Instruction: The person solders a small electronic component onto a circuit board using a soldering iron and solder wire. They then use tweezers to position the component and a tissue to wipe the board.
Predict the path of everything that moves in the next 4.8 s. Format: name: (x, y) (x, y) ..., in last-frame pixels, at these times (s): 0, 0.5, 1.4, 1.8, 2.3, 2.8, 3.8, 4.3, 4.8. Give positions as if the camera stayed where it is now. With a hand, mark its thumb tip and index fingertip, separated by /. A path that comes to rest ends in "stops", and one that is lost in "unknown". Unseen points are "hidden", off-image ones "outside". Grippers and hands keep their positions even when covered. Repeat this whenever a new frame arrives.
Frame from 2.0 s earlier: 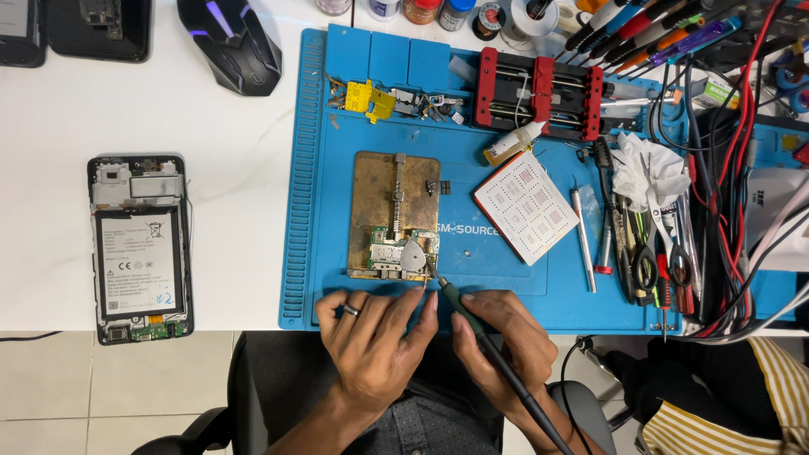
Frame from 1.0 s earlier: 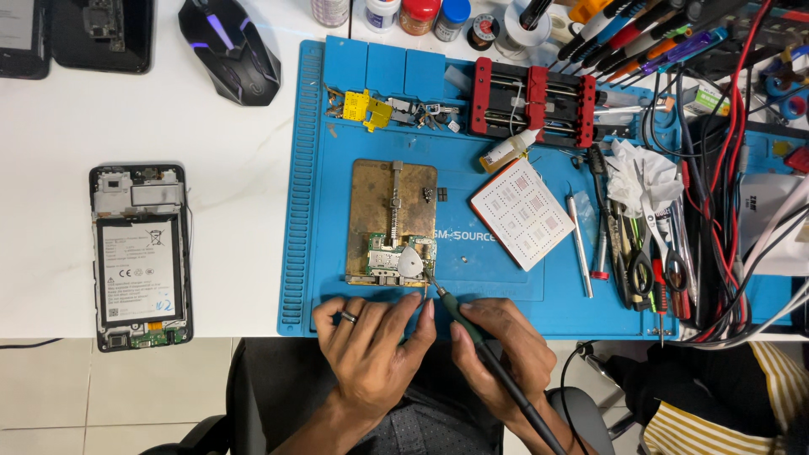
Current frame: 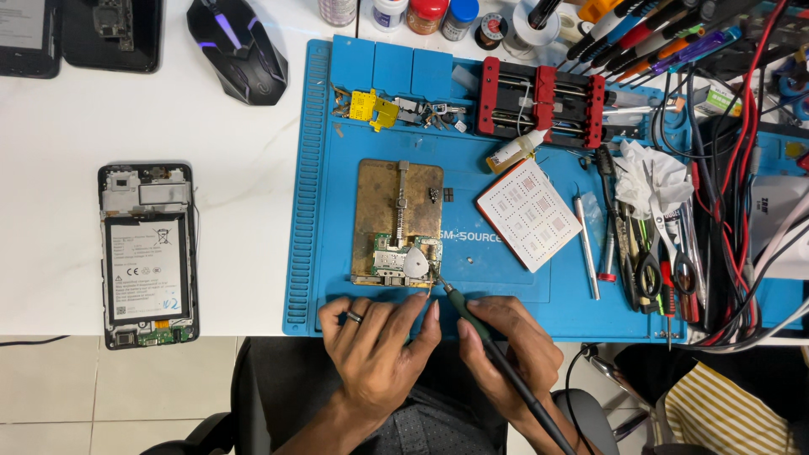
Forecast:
soldering iron with green and black handle: (487, 341) (490, 346) (541, 270) (580, 330) (580, 338) (577, 355) (593, 348) (550, 350) (498, 369)
solder wire on small teal spool: (430, 291) (435, 294) (348, 354) hidden hidden hidden (367, 282) (293, 335) (387, 386)
brass holder with clamped circuit board: (398, 224) (398, 224) (398, 224) (398, 224) (404, 221) (382, 237) (445, 280) stops
left hand: (437, 304)/(426, 302) (437, 304)/(426, 305) (399, 324)/(358, 288) (434, 304)/(335, 255) (449, 262)/(341, 238) (400, 300)/(296, 253) (385, 320)/(419, 219) (320, 327)/(314, 339) (385, 348)/(397, 346)
right hand: (461, 326)/(472, 307) (468, 330)/(477, 316) (513, 273)/(497, 235) (561, 329)/(551, 294) (556, 330)/(555, 305) (553, 339)/(556, 317) (576, 334)/(578, 305) (530, 338)/(532, 310) (480, 361)/(488, 327)

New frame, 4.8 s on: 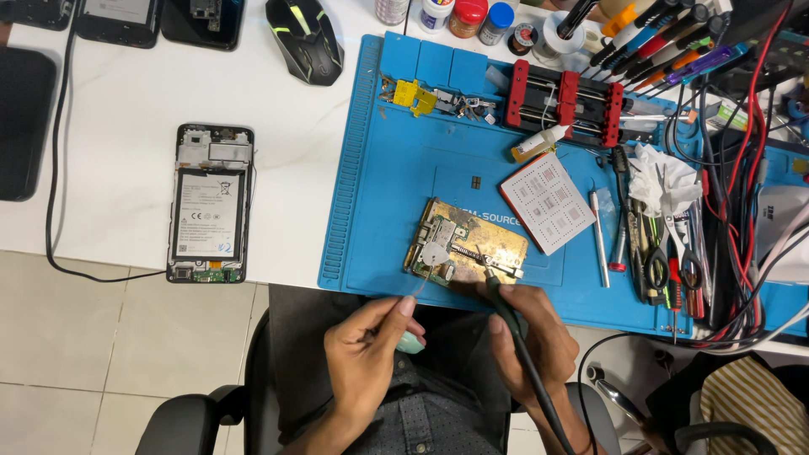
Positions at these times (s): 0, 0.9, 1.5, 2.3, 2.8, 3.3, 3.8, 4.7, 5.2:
soldering iron with green and black handle: (512, 329) (477, 338) (470, 337) stops
right hand: (496, 321)/(505, 292) (455, 330)/(460, 305) (446, 333)/(452, 307) (442, 331)/(447, 307) (440, 327)/(446, 307) (439, 329)/(447, 306) (439, 329)/(444, 305) (440, 327)/(446, 304) (440, 335)/(445, 309)

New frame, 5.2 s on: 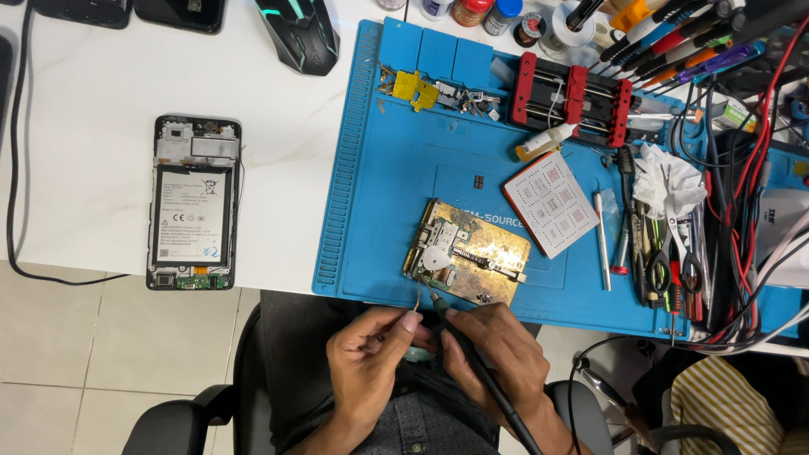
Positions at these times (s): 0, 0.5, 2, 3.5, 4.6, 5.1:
soldering iron with green and black handle: (469, 351) (470, 351) (477, 350) (475, 351) (527, 324) (482, 350)
solder wire on small teal spool: (417, 353) (418, 354) (420, 355) (420, 355) (381, 378) (391, 376)
brass holder with clamped circuit board: (466, 254) (466, 254) (466, 254) (466, 254) (473, 286) (468, 300)
left hand: (414, 318)/(422, 326) (416, 317)/(421, 324) (417, 316)/(425, 323) (418, 316)/(425, 324) (379, 328)/(393, 337) (391, 324)/(407, 332)
right hand: (442, 345)/(448, 318) (443, 344)/(450, 318) (448, 340)/(454, 317) (447, 339)/(455, 317) (497, 315)/(508, 298) (447, 331)/(464, 319)

